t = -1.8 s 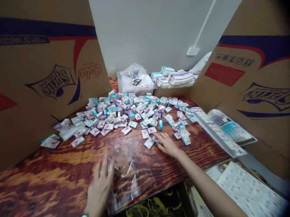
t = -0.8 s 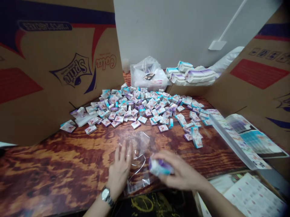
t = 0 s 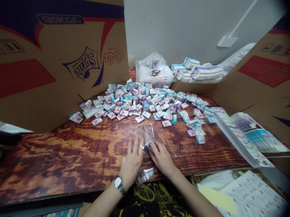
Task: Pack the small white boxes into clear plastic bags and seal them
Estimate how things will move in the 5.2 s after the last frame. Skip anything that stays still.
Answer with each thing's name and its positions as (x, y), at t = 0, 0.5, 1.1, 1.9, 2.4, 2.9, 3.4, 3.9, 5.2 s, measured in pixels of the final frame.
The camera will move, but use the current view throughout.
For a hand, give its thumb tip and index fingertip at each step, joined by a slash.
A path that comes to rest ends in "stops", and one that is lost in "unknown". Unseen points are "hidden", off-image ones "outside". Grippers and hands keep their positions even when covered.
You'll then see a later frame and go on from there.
clear plastic bag: (146, 152) (151, 152) (156, 152) stops
stack of white and purple boxes: (149, 146) (151, 135) stops
stack of white and blue boxes: (200, 138) (200, 138) (200, 134) (199, 125) (191, 135) (190, 135) (194, 141) (192, 140) (195, 129)
left hand: (135, 154)/(144, 140) (135, 156)/(146, 142) (131, 156)/(144, 146) (131, 157)/(143, 146) (131, 155)/(143, 145) (132, 156)/(143, 146) (131, 156)/(142, 147) (132, 157)/(143, 145) (132, 157)/(144, 147)
right hand: (153, 153)/(149, 144) (154, 143)/(147, 133) (199, 137)/(206, 130) (201, 128)/(203, 121) (196, 140)/(188, 129) (192, 138)/(190, 130) (200, 140)/(198, 133) (199, 142)/(204, 135) (194, 135)/(195, 129)

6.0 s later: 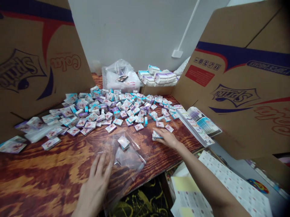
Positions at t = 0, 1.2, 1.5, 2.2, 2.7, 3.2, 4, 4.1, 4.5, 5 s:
clear plastic bag: (124, 164) (124, 164) (124, 164) (125, 158) (124, 158) (121, 162) (124, 157) stops
stack of white and blue boxes: (157, 135) (170, 126) (170, 127) (122, 156) (119, 144) stops
small white and purple box: (155, 139) (155, 139) (155, 139) (155, 139) (155, 139) (155, 139) (142, 155) (142, 153) (139, 156) (136, 157)
left hand: (98, 178)/(114, 157) (97, 177)/(110, 161) (99, 177)/(112, 158) (104, 180)/(118, 157) (105, 178)/(119, 157) (109, 176)/(119, 163) (138, 153)/(140, 143) (136, 152)/(137, 144) (134, 156)/(134, 147) (131, 157)/(134, 150)
right hand: (156, 139)/(153, 129) (169, 130)/(169, 121) (171, 131)/(169, 124) (123, 166)/(116, 156) (121, 166)/(117, 160) (140, 161)/(139, 159) (147, 163)/(143, 144) (147, 164)/(143, 142) (147, 154)/(142, 146) (148, 155)/(141, 148)

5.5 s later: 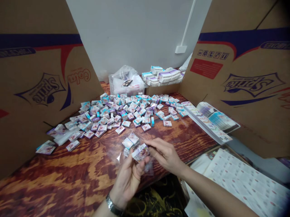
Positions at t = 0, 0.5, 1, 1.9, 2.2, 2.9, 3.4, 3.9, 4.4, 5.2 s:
small white and purple box: (140, 153) (141, 152) (141, 153) (141, 146) (142, 146) (141, 145) (140, 149) hidden hidden hidden
stack of white and purple boxes: (168, 124) (168, 124) (168, 124) (168, 124) (168, 124) (168, 124) (168, 124) (167, 123) (145, 127) (150, 133)
left hand: (135, 151)/(138, 145) (135, 151)/(139, 147) (136, 149)/(140, 148) (133, 164)/(132, 156) (136, 175)/(140, 168) (144, 175)/(137, 162) (135, 169)/(133, 160) (125, 173)/(131, 160) (122, 174)/(131, 156) (117, 181)/(128, 162)
right hand: (150, 150)/(144, 142) (151, 151)/(147, 147) (151, 153)/(149, 146) (152, 149)/(148, 149) (145, 153)/(140, 151) (149, 151)/(142, 148) (144, 153)/(140, 152) (168, 126)/(165, 120) (148, 131)/(143, 126) (152, 137)/(149, 131)

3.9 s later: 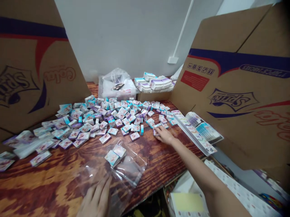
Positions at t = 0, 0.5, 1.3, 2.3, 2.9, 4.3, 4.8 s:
clear plastic bag: (116, 172) (116, 171) (113, 173) (115, 173) (107, 178) hidden (105, 174)
stack of white and purple boxes: (156, 131) (133, 136) (138, 143) (106, 174) (101, 171) (97, 163) (97, 163)
stack of white and blue boxes: hidden hidden hidden hidden hidden (135, 128) (124, 129)
left hand: (102, 198)/(112, 180) (98, 199)/(112, 174) (91, 210)/(108, 184) (101, 214)/(108, 187) (104, 213)/(108, 188) unknown
right hand: (157, 135)/(154, 128) (136, 140)/(131, 135) (140, 147)/(137, 141) (111, 182)/(104, 171) (111, 186)/(104, 178) (135, 132)/(133, 124) (127, 131)/(120, 125)

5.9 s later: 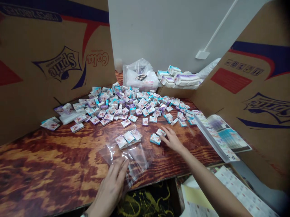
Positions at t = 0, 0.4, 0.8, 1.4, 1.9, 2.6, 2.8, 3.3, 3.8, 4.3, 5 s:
clear plastic bag: (127, 154) (129, 155) (128, 156) (128, 155) (127, 155) (127, 156) (128, 156) (125, 156) (119, 158) (118, 159) (124, 157)
stack of white and blue boxes: (156, 139) (156, 139) (156, 141) (156, 140) (164, 133) (164, 133) (165, 134) (123, 154) (116, 156) (110, 153) (116, 148)
left hand: (118, 178)/(129, 160) (119, 177)/(129, 160) (119, 177)/(129, 160) (115, 177)/(128, 160) (116, 177)/(127, 160) (116, 180)/(125, 165) (114, 180)/(124, 162) (114, 183)/(123, 164) (107, 184)/(117, 166) (102, 182)/(109, 169) (111, 188)/(121, 173)
right hand: (161, 136)/(160, 127) (155, 142)/(152, 134) (158, 141)/(157, 136) (156, 144)/(154, 139) (165, 135)/(164, 129) (165, 137)/(162, 130) (165, 142)/(164, 132) (127, 167)/(120, 153) (123, 163)/(113, 154) (114, 160)/(109, 149) (120, 161)/(118, 149)

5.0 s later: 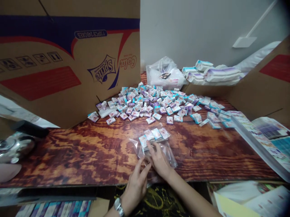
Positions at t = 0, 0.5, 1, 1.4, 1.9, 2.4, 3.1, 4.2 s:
stack of small white boxes: (170, 120) (170, 120) (170, 118) (167, 119) (151, 120) (147, 113) (147, 117) (181, 135)
left hand: (143, 176)/(151, 164) (140, 175)/(149, 165) (141, 175)/(148, 167) (140, 175)/(147, 167) unknown
right hand: (149, 154)/(147, 143) (152, 165)/(146, 163) (168, 120)/(170, 117) (165, 121)/(163, 113) (152, 124)/(149, 119) (150, 117)/(146, 112) (149, 121)/(146, 114) (186, 140)/(181, 132)

